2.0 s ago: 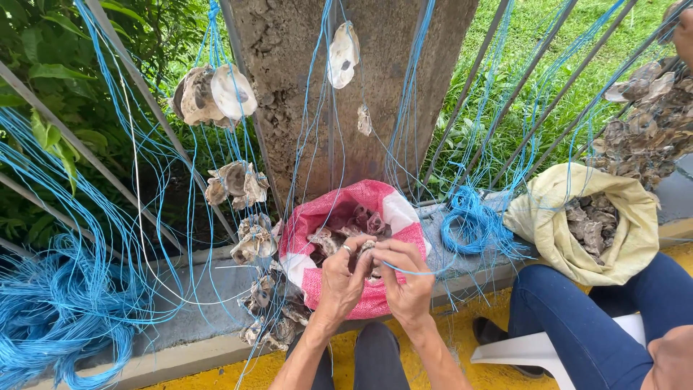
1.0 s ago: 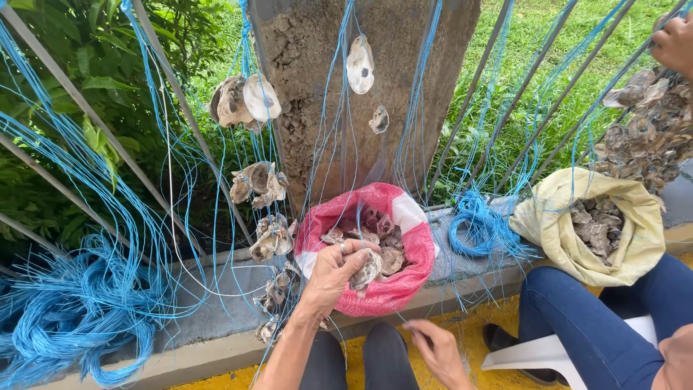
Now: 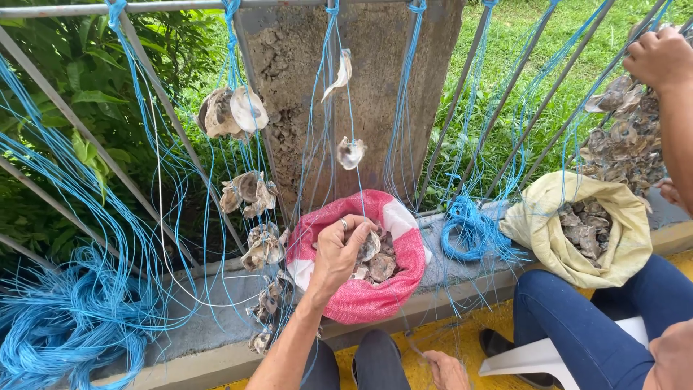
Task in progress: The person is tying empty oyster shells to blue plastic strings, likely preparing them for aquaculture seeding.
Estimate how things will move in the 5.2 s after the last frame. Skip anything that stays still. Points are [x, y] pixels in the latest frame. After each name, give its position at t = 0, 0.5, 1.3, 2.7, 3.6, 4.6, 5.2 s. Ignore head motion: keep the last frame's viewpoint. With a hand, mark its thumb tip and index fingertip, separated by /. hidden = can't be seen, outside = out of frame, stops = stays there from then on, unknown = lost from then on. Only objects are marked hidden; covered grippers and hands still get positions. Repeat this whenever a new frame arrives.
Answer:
small gray-brown oyster shell: [368, 245] [366, 241] [362, 238] [358, 229] [368, 221] stops
left hand: [367, 224]/[375, 229] [364, 222]/[370, 224] [356, 216]/[369, 220] [360, 213]/[354, 206] [364, 213]/[368, 200] [367, 211]/[376, 211] [364, 208]/[371, 205]
right hand: [431, 357]/[426, 350] [381, 300]/[371, 288] [391, 225]/[385, 221] [376, 212]/[373, 214] [377, 322]/[366, 312] [375, 337]/[367, 332] [356, 332]/[349, 332]

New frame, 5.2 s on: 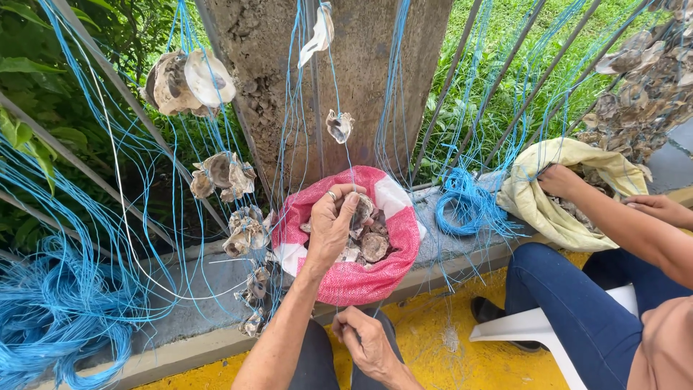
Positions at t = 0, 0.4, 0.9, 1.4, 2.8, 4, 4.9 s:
small gray-brown oyster shell: [361, 210] [311, 163] stops
blue plastic string: [352, 179] [345, 191] [329, 186] [341, 198] [345, 213] [348, 263] [376, 270]
left hand: [353, 195]/[361, 190] [322, 200]/[336, 201] [352, 208]/[347, 201] [359, 216]/[355, 209] [335, 243]/[323, 232] [314, 248]/[331, 240] [341, 253]/[339, 241]
right hand: [348, 325]/[340, 325] [368, 326]/[361, 324] [551, 204]/[553, 203] [556, 197]/[552, 191] [385, 364]/[380, 368] [385, 271]/[372, 266] [360, 271]/[353, 258]

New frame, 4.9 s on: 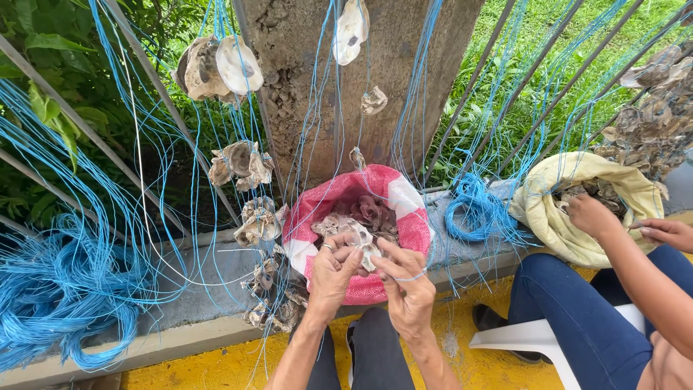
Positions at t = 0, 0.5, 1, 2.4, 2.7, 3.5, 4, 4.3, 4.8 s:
round white oyster shell: [365, 249] [361, 278] [366, 278] [369, 298] [369, 306] [375, 300] [377, 295] [375, 284] [390, 282]
blue plastic string: [398, 271] [352, 263] [394, 301] [362, 257] [362, 255] [375, 257] [378, 249] [386, 251] [394, 250]
left hand: [360, 252]/[359, 239] [360, 268]/[372, 274] [359, 254]/[377, 273] [368, 284]/[369, 282] [367, 293]/[362, 287] [373, 285]/[372, 282] [381, 283]/[378, 280] [379, 277]/[376, 262] [395, 279]/[393, 270]
right hand: [381, 271]/[376, 258] [378, 276]/[371, 251] [424, 335]/[417, 327] [388, 271]/[390, 249] [372, 278]/[360, 257] [381, 281]/[380, 273] [384, 278]/[383, 271] [398, 287]/[399, 285] [417, 327]/[419, 324]

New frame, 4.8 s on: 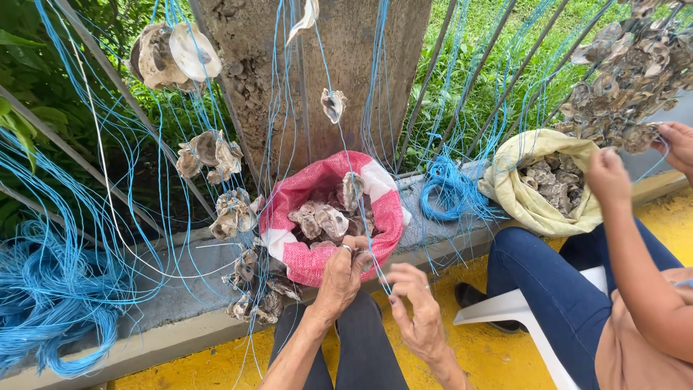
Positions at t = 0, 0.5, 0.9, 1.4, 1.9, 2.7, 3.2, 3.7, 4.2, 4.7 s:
round white oyster shell: [365, 260] [361, 257] [359, 266] [359, 269] [359, 266] [357, 196] stops
elongated gray-white oyster shell: hidden hidden hidden hidden hidden hidden hidden [333, 193] [331, 232] [316, 214]
blue plastic string: [365, 227] [357, 229] [350, 231] [349, 234] [346, 232] [381, 242] [388, 240] [381, 240] [378, 221] [381, 237]
left hand: [368, 255]/[365, 246] [362, 251]/[367, 235] [357, 257]/[367, 246] [358, 255]/[365, 256] [353, 248]/[360, 252] [336, 211]/[343, 200] [348, 203]/[351, 204] [330, 199]/[328, 189] [329, 225]/[326, 211] [323, 222]/[316, 202]
right hand: [391, 297]/[393, 293] [375, 319]/[366, 311] [376, 329]/[367, 327] [379, 341]/[370, 339] [380, 343]/[372, 342] [420, 314]/[411, 311] [424, 310]/[416, 306] [416, 308]/[407, 304] [396, 272]/[390, 268] [391, 249]/[384, 245]

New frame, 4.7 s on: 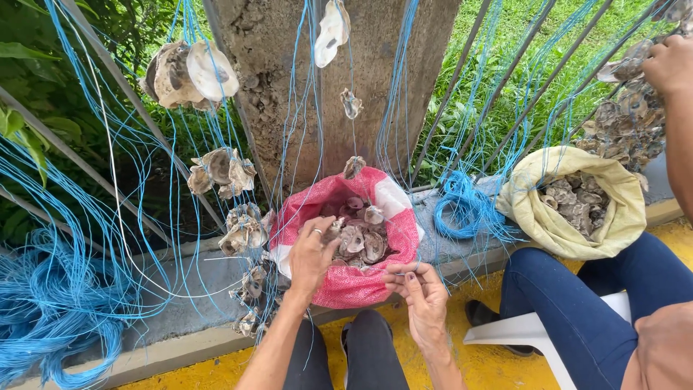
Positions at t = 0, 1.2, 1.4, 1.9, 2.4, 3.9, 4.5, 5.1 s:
elongated gray-white oyster shell: [331, 232] [352, 285] [346, 319] [346, 371] [333, 370] [331, 362] [336, 348] [330, 344]
blue plastic string: [398, 260] [384, 262] [371, 269] [351, 284] [337, 288] [353, 290] [349, 290] [353, 284]
left hand: [337, 240]/[331, 219] [349, 279]/[349, 260] [350, 304]/[351, 295] [347, 349]/[353, 345] [338, 337]/[339, 328] [342, 361]/[335, 346] [338, 346]/[330, 340] [329, 347]/[324, 344]
right hand: [409, 273]/[402, 268] [373, 289]/[370, 281] [365, 304]/[361, 296] [357, 351]/[350, 346] [354, 332]/[354, 326] [355, 351]/[354, 348] [343, 337]/[341, 339] [341, 345]/[340, 337]

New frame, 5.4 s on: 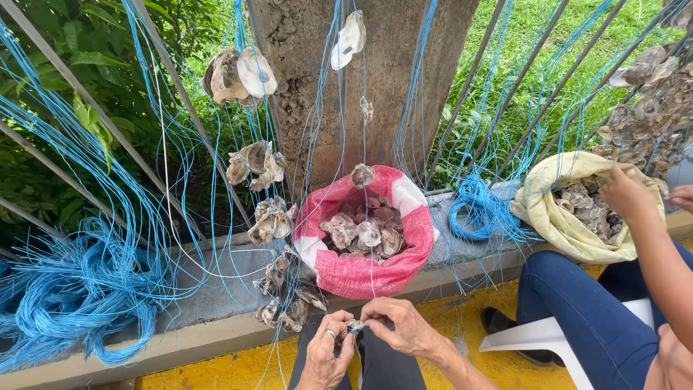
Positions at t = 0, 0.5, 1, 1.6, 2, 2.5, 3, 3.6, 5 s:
elongated gray-white oyster shell: [354, 328] [353, 329] [359, 346] [373, 344] [376, 346] [371, 336] [363, 335] [371, 324] [353, 297]
blue plastic string: [372, 275] [373, 269] [369, 275] [384, 280] [382, 276] [376, 268] [375, 266] [382, 258] [378, 260]
left hand: [349, 335]/[345, 332] [347, 330]/[345, 323] [354, 338]/[352, 320] [362, 332]/[359, 326] [367, 330]/[363, 315] [360, 311]/[359, 299] [358, 312]/[357, 306] [359, 293]/[356, 289] [339, 279]/[341, 272]
right hand: [370, 325]/[365, 318] [372, 317]/[370, 309] [362, 312]/[362, 314] [369, 336]/[364, 324] [370, 327]/[368, 316] [370, 307]/[369, 301] [366, 300]/[365, 300] [369, 294]/[367, 285] [363, 294]/[361, 283]

